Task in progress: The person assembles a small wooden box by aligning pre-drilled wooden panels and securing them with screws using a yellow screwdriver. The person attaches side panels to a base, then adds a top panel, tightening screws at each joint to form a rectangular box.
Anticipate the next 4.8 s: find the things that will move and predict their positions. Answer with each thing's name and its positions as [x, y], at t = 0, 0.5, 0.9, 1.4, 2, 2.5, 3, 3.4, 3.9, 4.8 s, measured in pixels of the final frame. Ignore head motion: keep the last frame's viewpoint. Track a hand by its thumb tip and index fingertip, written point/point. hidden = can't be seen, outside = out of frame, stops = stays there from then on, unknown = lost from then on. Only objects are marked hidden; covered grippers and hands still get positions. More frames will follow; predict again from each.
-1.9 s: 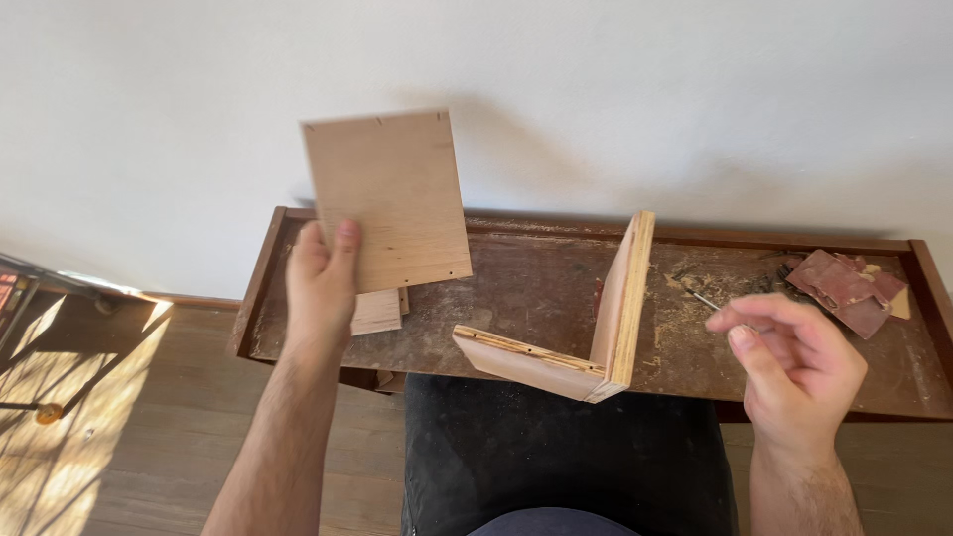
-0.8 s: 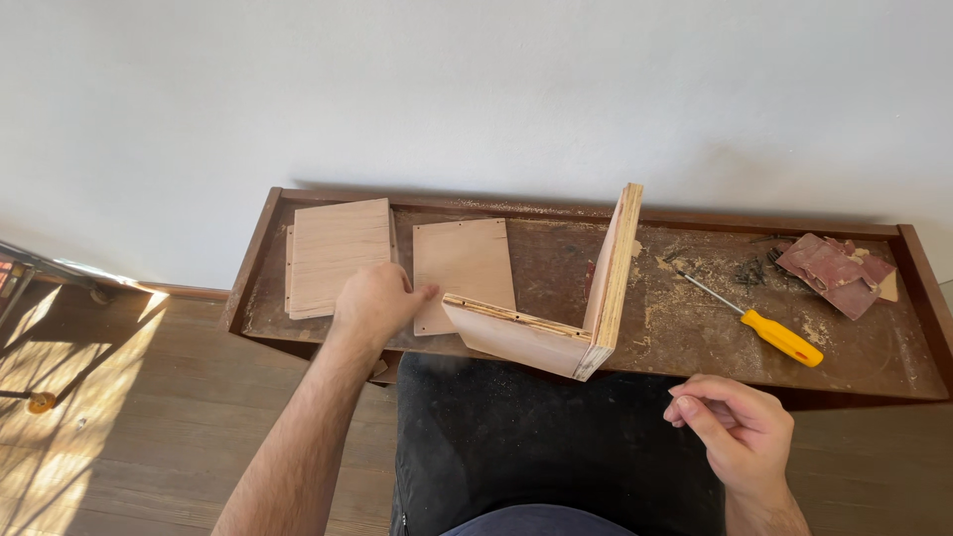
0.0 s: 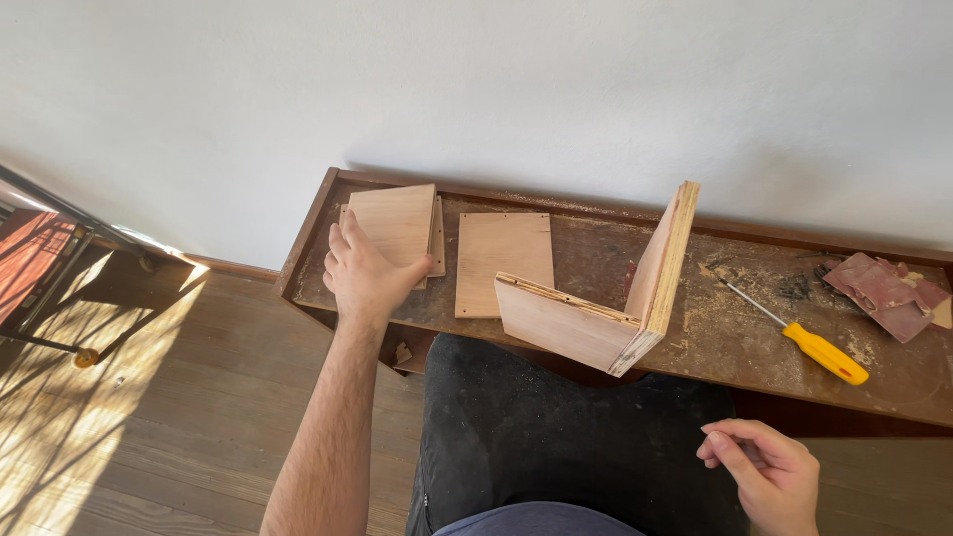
plain plywood panel: [392, 228] [461, 223] [489, 224] [545, 257] stops
drilled plywood panel with reddish stripe: [436, 246] [436, 246] [436, 246] [436, 246] [380, 241] [469, 205] [589, 220] [620, 134] [624, 213] [562, 228]
left hand: [429, 263]/[344, 214] [506, 258]/[436, 192] [534, 275]/[475, 208] [391, 282]/[391, 194] [375, 290]/[366, 192] [485, 287]/[404, 154] [561, 231]/[497, 146] [515, 221]/[519, 193] [502, 244]/[514, 241] [546, 191]/[544, 181]
right hand: [712, 436]/[705, 431] [701, 432]/[694, 427] [705, 431]/[700, 424] [712, 424]/[706, 418] [719, 423]/[713, 417] [689, 358]/[689, 324] [652, 217]/[641, 226] [677, 226]/[671, 220] [830, 180]/[751, 177] [667, 160]/[664, 178]

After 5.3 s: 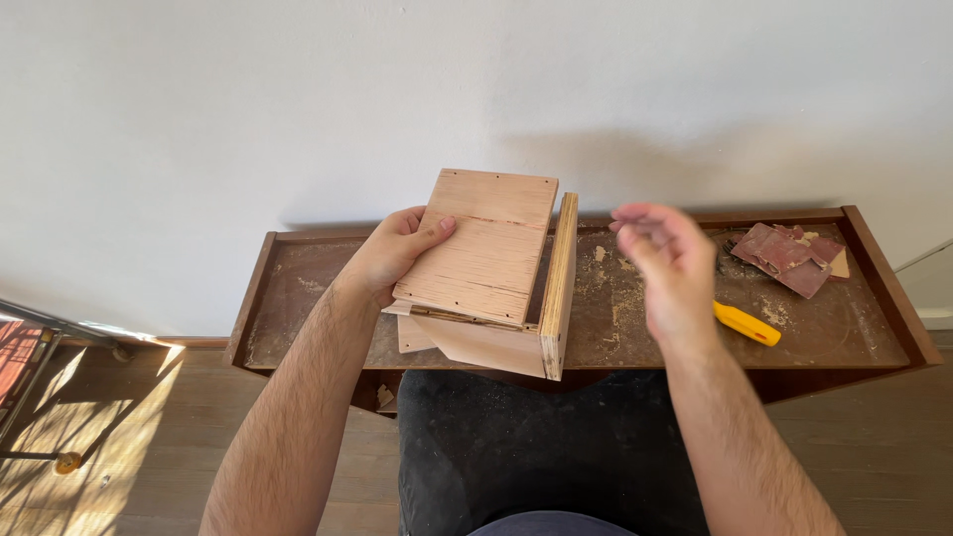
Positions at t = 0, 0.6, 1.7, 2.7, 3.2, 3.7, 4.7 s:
drilled plywood panel with reddish stripe: [481, 246] [471, 213] [490, 250] [489, 257] [492, 258] [494, 258] [511, 258]
L-shaped plywood box assembly: [546, 316] [546, 316] [546, 316] [552, 312] [554, 313] [555, 312] [570, 317]
left hand: [460, 220]/[463, 220] [436, 224]/[418, 185] [474, 227]/[469, 210] [473, 235]/[465, 212] [480, 242]/[458, 211] [489, 260]/[461, 212] [503, 264]/[471, 209]
right hand: [621, 231]/[626, 208] [537, 268]/[568, 181] [589, 287]/[602, 235] [549, 352]/[573, 248] [548, 349]/[574, 248] [551, 348]/[576, 249] [566, 360]/[598, 250]

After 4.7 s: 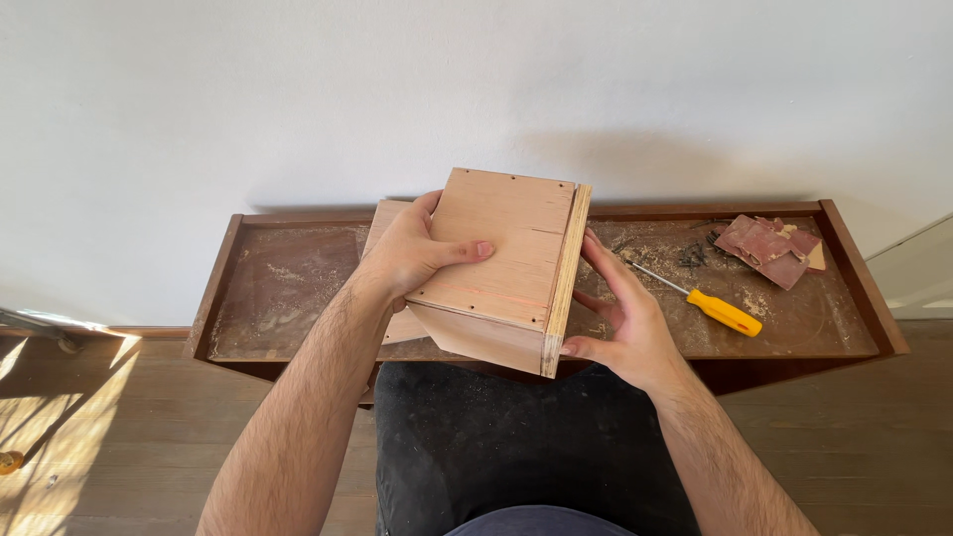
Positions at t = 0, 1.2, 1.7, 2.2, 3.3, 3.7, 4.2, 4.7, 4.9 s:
drilled plywood panel with reddish stripe: [496, 247] [462, 239] [458, 239] [458, 239] [359, 263] [373, 260] stops
L-shaped plywood box assembly: [557, 310] [528, 296] stops
left hand: [489, 254]/[454, 196] [460, 239]/[432, 200] [455, 244]/[419, 195] [457, 245]/[418, 195] [352, 265]/[315, 241] [381, 262]/[332, 238] [486, 292]/[474, 261] [548, 312]/[522, 271] [546, 312]/[522, 271]
right hand: [553, 354]/[587, 241] [713, 264]/[717, 243] [647, 265]/[648, 244] [620, 245]/[626, 255] [567, 277]/[563, 271] [564, 278]/[560, 271] [559, 268]/[556, 270] stops

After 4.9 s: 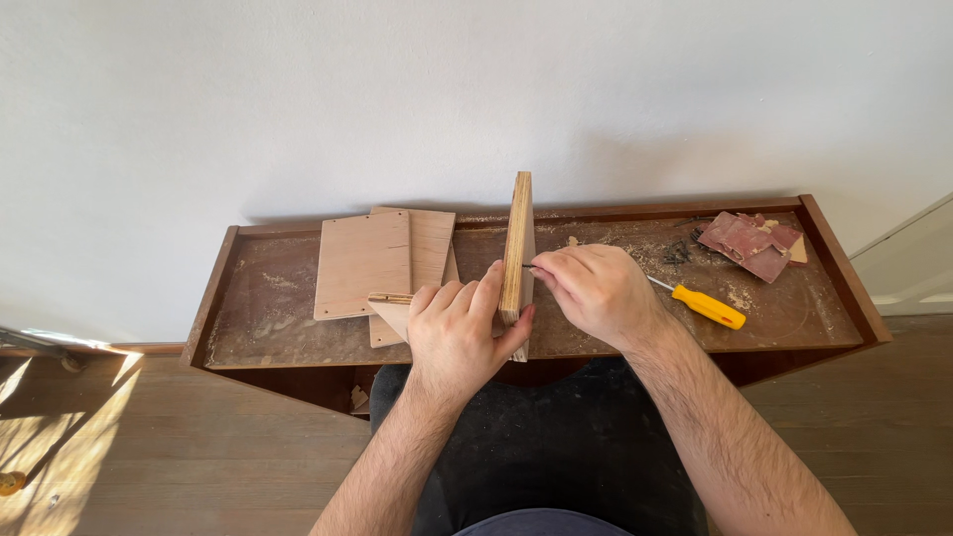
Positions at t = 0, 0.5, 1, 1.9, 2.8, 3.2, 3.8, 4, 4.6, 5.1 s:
yellow-handled screwdriver: [688, 296] [688, 296] [687, 293] [670, 277] [667, 272] [667, 266] [665, 278] [660, 272] [664, 267] [669, 262]
right hand: [539, 267]/[536, 265] [538, 258]/[547, 277] [670, 307]/[690, 283] [674, 294]/[674, 269] [670, 286]/[672, 266] [680, 291]/[692, 257] [672, 304]/[686, 272] [667, 289]/[667, 275] [688, 261]/[684, 251] [692, 287]/[699, 249]

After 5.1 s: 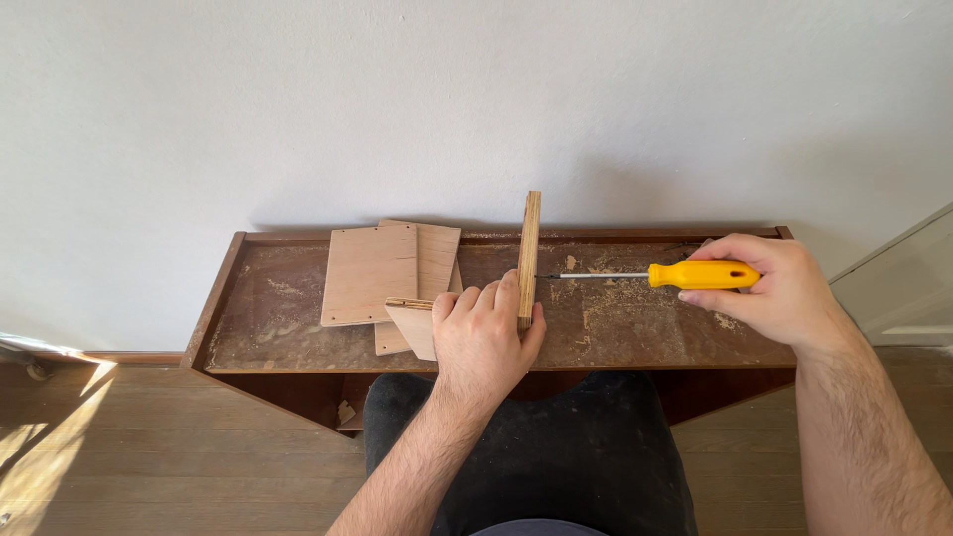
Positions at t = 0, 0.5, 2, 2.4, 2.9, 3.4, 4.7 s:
yellow-handled screwdriver: [666, 275] [660, 280] [664, 280] [664, 281] [664, 286] [680, 301] [666, 272]
right hand: [685, 300]/[692, 265] [671, 305]/[688, 274] [679, 257]/[672, 277] [672, 300]/[679, 266] [669, 306]/[680, 279] [687, 316]/[690, 292] [671, 285]/[679, 258]

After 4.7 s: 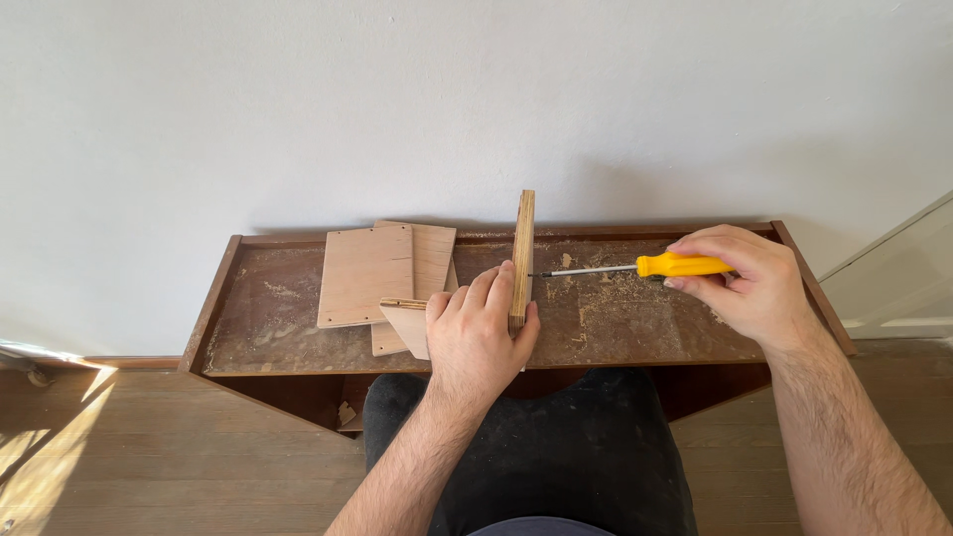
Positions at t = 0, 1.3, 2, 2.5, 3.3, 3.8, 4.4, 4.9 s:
yellow-handled screwdriver: [654, 265] [643, 286] [656, 314] [638, 304] [638, 304] [638, 304] [638, 304] [653, 303]
black screw: hidden hidden hidden hidden [582, 214] [540, 205] stops
left hand: [527, 300]/[509, 268] [545, 309]/[504, 277] [537, 312]/[505, 275] [534, 309]/[507, 273] [530, 304]/[506, 265] [530, 304]/[507, 264] [530, 305]/[506, 264] [551, 285]/[497, 259]
right hand: [666, 280]/[673, 252] [663, 304]/[666, 277] [665, 329]/[666, 308] [624, 288]/[639, 285] [589, 229]/[588, 214] [551, 209]/[542, 204] [546, 204]/[539, 197] [669, 325]/[666, 289]

